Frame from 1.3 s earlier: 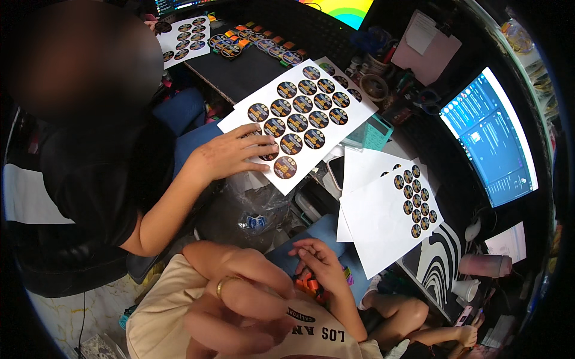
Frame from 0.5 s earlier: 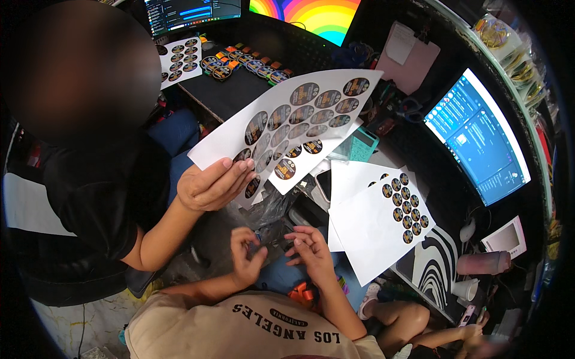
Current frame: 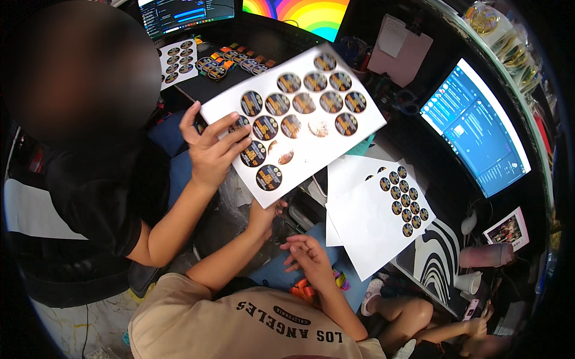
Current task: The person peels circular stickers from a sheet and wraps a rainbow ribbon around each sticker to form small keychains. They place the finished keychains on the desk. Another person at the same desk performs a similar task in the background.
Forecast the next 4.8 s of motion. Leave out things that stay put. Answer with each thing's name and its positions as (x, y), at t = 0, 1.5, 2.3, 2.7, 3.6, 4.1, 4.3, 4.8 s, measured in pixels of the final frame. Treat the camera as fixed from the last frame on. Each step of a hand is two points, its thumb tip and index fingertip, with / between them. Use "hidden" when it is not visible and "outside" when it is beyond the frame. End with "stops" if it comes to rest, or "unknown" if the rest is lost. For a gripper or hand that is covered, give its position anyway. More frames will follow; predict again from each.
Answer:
full sheet of large round stickers: (296, 146) (296, 146) (310, 238) (284, 233) (287, 245) (395, 334) (474, 277) (395, 228)
left hand: (280, 192)/(281, 188) (278, 211)/(251, 184) (310, 273)/(313, 249) (321, 261)/(326, 257) (281, 262)/(294, 244) (294, 351)/(328, 355) (296, 280)/(299, 273) (333, 236)/(321, 216)
right hand: (294, 248)/(288, 240) (297, 251)/(292, 247) (350, 221)/(348, 197) (328, 256)/(340, 239) (328, 274)/(330, 267) (363, 296)/(367, 291) (456, 316)/(462, 313) (393, 258)/(392, 251)

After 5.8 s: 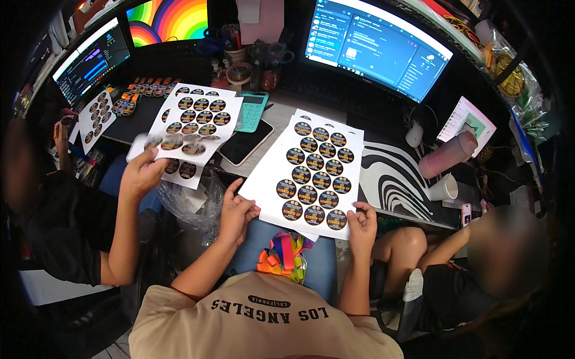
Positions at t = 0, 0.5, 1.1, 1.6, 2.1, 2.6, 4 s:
full sheet of large round stickers: (314, 177) (313, 185) (347, 143) (343, 143) (335, 152) (326, 140) (283, 159)
stack of partly filled sticker sheets: (274, 184) (306, 185) (355, 134) (345, 137) (342, 148) (334, 139) (286, 158)
left hand: (254, 201)/(243, 183) (269, 198)/(266, 188) (284, 167)/(286, 146) (293, 160)/(292, 149) (284, 161)/(284, 145) (283, 162)/(281, 146) (242, 165)/(238, 154)
right hand: (349, 212)/(355, 204) (349, 214)/(357, 211) (381, 197)/(379, 193) (366, 191)/(362, 191) (365, 198)/(360, 193) (362, 196)/(357, 192) (315, 197)/(314, 185)

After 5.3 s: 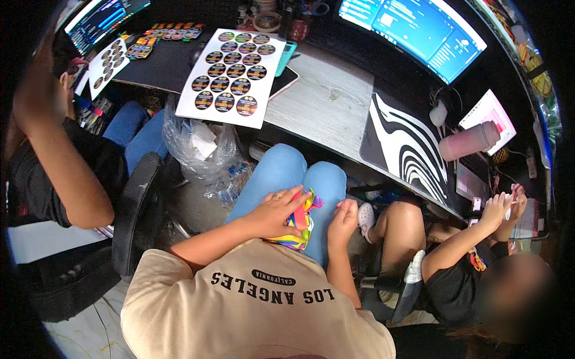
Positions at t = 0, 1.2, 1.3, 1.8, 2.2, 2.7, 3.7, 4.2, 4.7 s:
full sheet of large round stickers: (231, 76) (231, 76) (231, 76) (231, 76) (231, 76) (231, 76) (303, 114) (331, 131) (330, 131)
round metal medal with rainbow ribbon: (295, 215) (286, 202) (287, 202) (371, 192) (295, 195) (176, 144) (216, 153) (277, 185) (285, 190)
round black runner-up sticker: hidden hidden hidden hidden hidden hidden (289, 158) (313, 171) (311, 170)
left hand: (298, 234)/(308, 196) (260, 152)/(268, 152) (261, 151)/(269, 153) (260, 158)/(260, 150) (266, 177)/(314, 186) (172, 130)/(170, 126) (204, 136)/(217, 131) (278, 166)/(289, 161) (298, 179)/(303, 167)
right hand: (346, 201)/(340, 206) (306, 215)/(310, 196) (304, 213)/(308, 194) (373, 196)/(380, 193) (304, 218)/(297, 206) (258, 138)/(255, 119) (357, 163)/(355, 158) (370, 200)/(363, 193) (357, 187)/(357, 176)

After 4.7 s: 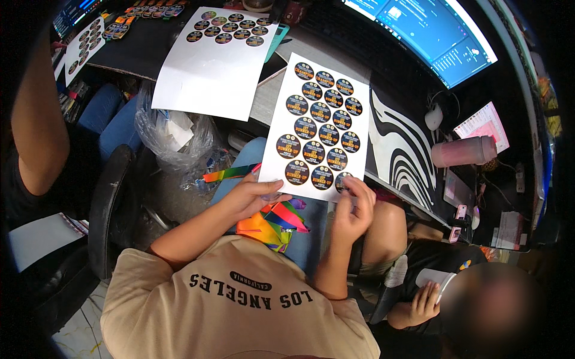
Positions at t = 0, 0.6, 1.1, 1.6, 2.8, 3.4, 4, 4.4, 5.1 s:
round metal medal with rainbow ribbon: (267, 192) (264, 184) (264, 180) stops
round black runner-up sticker: (296, 172) (297, 173) (303, 177) (306, 180) (305, 179) (304, 179) stops
left hand: (281, 182)/(288, 166) (284, 181)/(291, 164) (288, 187)/(298, 166) (284, 195)/(306, 165) (282, 198)/(299, 173) (283, 196)/(298, 171) (289, 184)/(295, 174) (290, 185)/(295, 172) (277, 161)/(291, 159)
right hand: (345, 194)/(346, 182) (309, 178)/(319, 167) (311, 179)/(320, 172) (315, 181)/(322, 176) (315, 172)/(320, 167) (316, 176)/(318, 172) (313, 174)/(317, 166) (313, 173)/(316, 168) (312, 175)/(314, 173)

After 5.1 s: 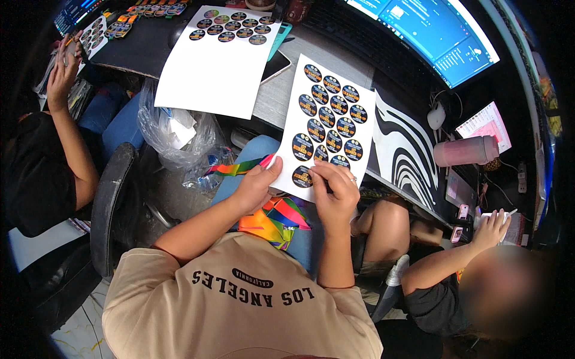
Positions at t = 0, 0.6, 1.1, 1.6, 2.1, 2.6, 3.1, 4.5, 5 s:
round metal medal with rainbow ribbon: (268, 175) (259, 175) (263, 186) (265, 179) (257, 187) (269, 191) (273, 198) stops
round black runner-up sticker: (303, 177) (320, 167) (301, 189) (297, 184) (330, 184) (303, 207) (276, 200) stops
left hand: (280, 159)/(294, 158) (255, 141)/(274, 138) (285, 189)/(291, 168) (282, 184)/(282, 163) (262, 156)/(288, 156) (255, 149)/(297, 168) (261, 154)/(301, 173) (264, 157)/(300, 173) (264, 158)/(300, 174)
right hand: (315, 173)/(317, 171) (333, 172)/(338, 167) (317, 188)/(320, 184) (330, 185)/(336, 178) (339, 195)/(344, 194) (315, 217)/(319, 211) (290, 208)/(293, 200) stops

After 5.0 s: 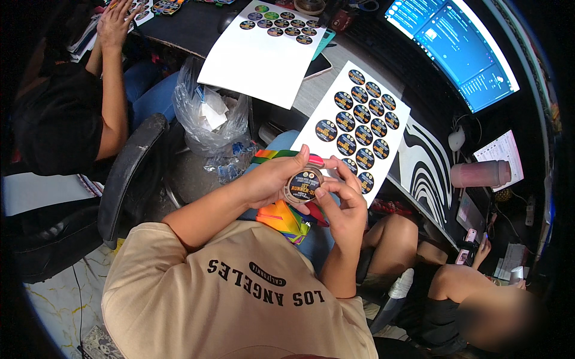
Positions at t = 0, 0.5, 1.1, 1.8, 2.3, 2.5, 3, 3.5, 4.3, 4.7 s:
round metal medal with rainbow ribbon: (304, 185) (306, 184) (302, 179) (305, 178) (297, 175) (300, 187) (290, 222) (234, 244) (281, 285) (256, 288)
round black runner-up sticker: (305, 186) (306, 185) (302, 179) (305, 178) (297, 175) (300, 187) (291, 218) hidden hidden hidden
left hand: (302, 144)/(330, 167) (305, 146)/(332, 165) (298, 134)/(334, 158) (300, 134)/(333, 157) (289, 123)/(330, 156) (288, 127)/(332, 176) (284, 157)/(316, 222) (259, 239)/(260, 242) (324, 302)/(320, 302) (316, 316)/(300, 316)
right hand: (316, 193)/(320, 187) (318, 189)/(328, 192) (313, 206)/(323, 177) (309, 201)/(317, 176) (364, 200)/(342, 182) (366, 181)/(315, 168) (406, 163)/(380, 171) (506, 264)/(510, 265) (488, 289)/(498, 273) (382, 294)/(413, 296)

